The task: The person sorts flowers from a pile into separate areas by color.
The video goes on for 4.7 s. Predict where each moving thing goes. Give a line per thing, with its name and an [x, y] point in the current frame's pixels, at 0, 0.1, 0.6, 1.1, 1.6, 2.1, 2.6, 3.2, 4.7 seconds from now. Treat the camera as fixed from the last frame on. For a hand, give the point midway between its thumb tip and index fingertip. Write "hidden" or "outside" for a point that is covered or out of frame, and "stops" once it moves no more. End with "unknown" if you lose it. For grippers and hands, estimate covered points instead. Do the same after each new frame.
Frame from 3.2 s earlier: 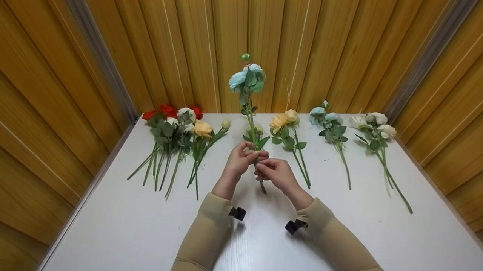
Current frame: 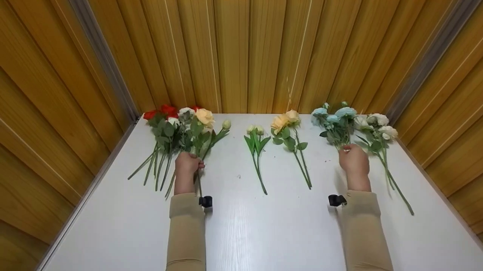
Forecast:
peach rose: [200, 141] [201, 138] [221, 127] [246, 130] [253, 130] [291, 133] [298, 140] stops
pale yellow tulip: hidden hidden [200, 147] [200, 147] [200, 147] [200, 147] [200, 147] [202, 149] [231, 123]
left hand: [200, 160] [203, 157] [228, 148] [253, 151] [246, 149] [205, 157] [198, 166] [201, 172] [246, 149]
right hand: [346, 150] [339, 150] [294, 155] [261, 174] [267, 172] [298, 164] [310, 175] [311, 179] [260, 172]

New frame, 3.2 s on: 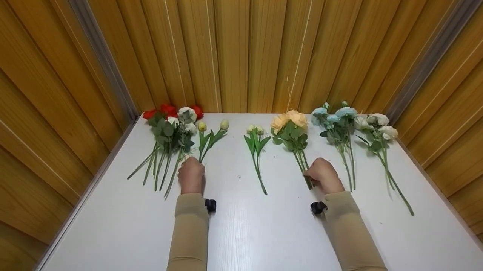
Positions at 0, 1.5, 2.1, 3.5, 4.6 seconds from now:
pale yellow tulip: [202, 149] [231, 122] [255, 130] [262, 147] [263, 147]
cream tulip: [208, 147] [208, 147] [208, 147] [214, 150] [223, 131]
left hand: [201, 172] [245, 149] [255, 157] [209, 172] [229, 153]
right hand: [311, 179] [260, 172] [264, 175] [272, 186] [264, 180]

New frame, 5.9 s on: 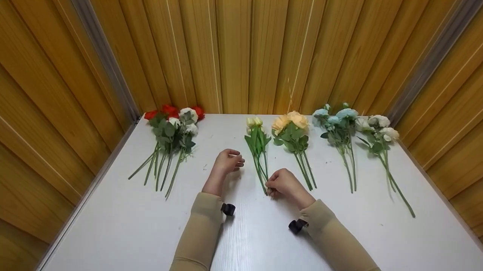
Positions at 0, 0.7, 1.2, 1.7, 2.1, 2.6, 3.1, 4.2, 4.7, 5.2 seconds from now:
white multi-bloom flower stem: [183, 140] [183, 140] [183, 140] [190, 143] [213, 130] [225, 126] [266, 120] [392, 126] [387, 142] [386, 143]
left hand: [244, 157] [231, 158] [185, 162] [194, 163] [224, 151] [242, 150] [214, 149] [177, 168] unknown
right hand: [271, 188] [273, 193] [269, 186] [260, 175] [239, 169] [243, 171] [293, 156] [400, 163] [399, 181] [399, 177]

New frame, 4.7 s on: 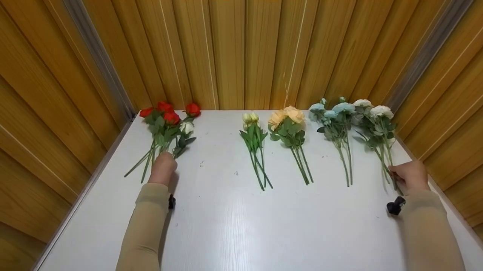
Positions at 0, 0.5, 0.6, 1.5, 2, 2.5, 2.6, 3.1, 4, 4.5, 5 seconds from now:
white rosebud: [178, 147] [180, 148] [179, 147] [217, 133] [242, 135] [289, 128] [301, 126] [347, 128] [372, 153] [370, 154] [366, 150]
right hand: [395, 173] [395, 170] [396, 165] [288, 154] [256, 170] [299, 159] [311, 156] [353, 156] [389, 182] [389, 181] [382, 168]

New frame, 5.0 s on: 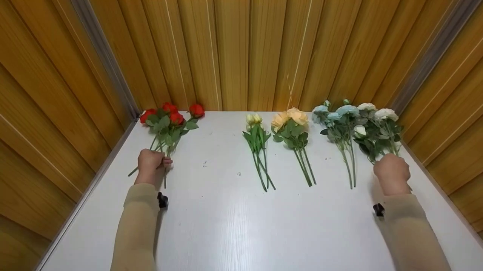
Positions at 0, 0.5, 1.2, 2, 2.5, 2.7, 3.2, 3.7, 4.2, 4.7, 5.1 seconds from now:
red rose: [155, 135] [147, 118] [107, 80] [201, 101] [212, 113] [221, 123] [224, 139] [226, 137] [221, 135] stops
red rose: [169, 146] [169, 146] [169, 146] [169, 146] [169, 146] [169, 146] [169, 146] [174, 145] [175, 131] [209, 124] [217, 119]
left hand: [167, 157] [163, 147] [144, 130] [221, 139] [225, 148] [205, 148] [173, 161] [182, 164] [186, 150] [215, 146] [199, 144]
right hand: [385, 171] [355, 157] [325, 149] [228, 158] [226, 165] [229, 169] [231, 178] [229, 181] [226, 175] [214, 169] [221, 167]

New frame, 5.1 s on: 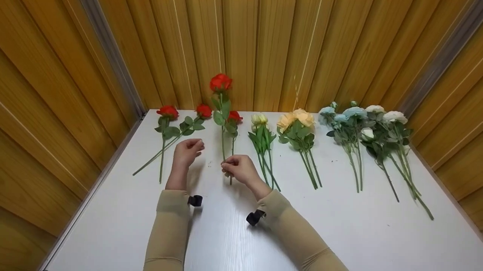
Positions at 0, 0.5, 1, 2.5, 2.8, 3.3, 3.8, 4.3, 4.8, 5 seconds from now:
red rose: [223, 120] [238, 134] [239, 141] [229, 147] stops
red rose: [164, 142] [164, 142] [170, 143] [177, 125] [195, 115] [218, 115] [223, 137] [227, 141] stops
red rose: [177, 139] [177, 139] [182, 141] [183, 140] [183, 140] [183, 140] [183, 140] [184, 143] [188, 144] [189, 141]
left hand: [205, 144] [163, 156] [166, 171] [185, 149] [205, 143] [222, 146] [185, 154] [174, 171] [187, 168] [188, 163]
right hand: [226, 168] [239, 168] [238, 172] [232, 170] [223, 169] [222, 171] [228, 179] stops

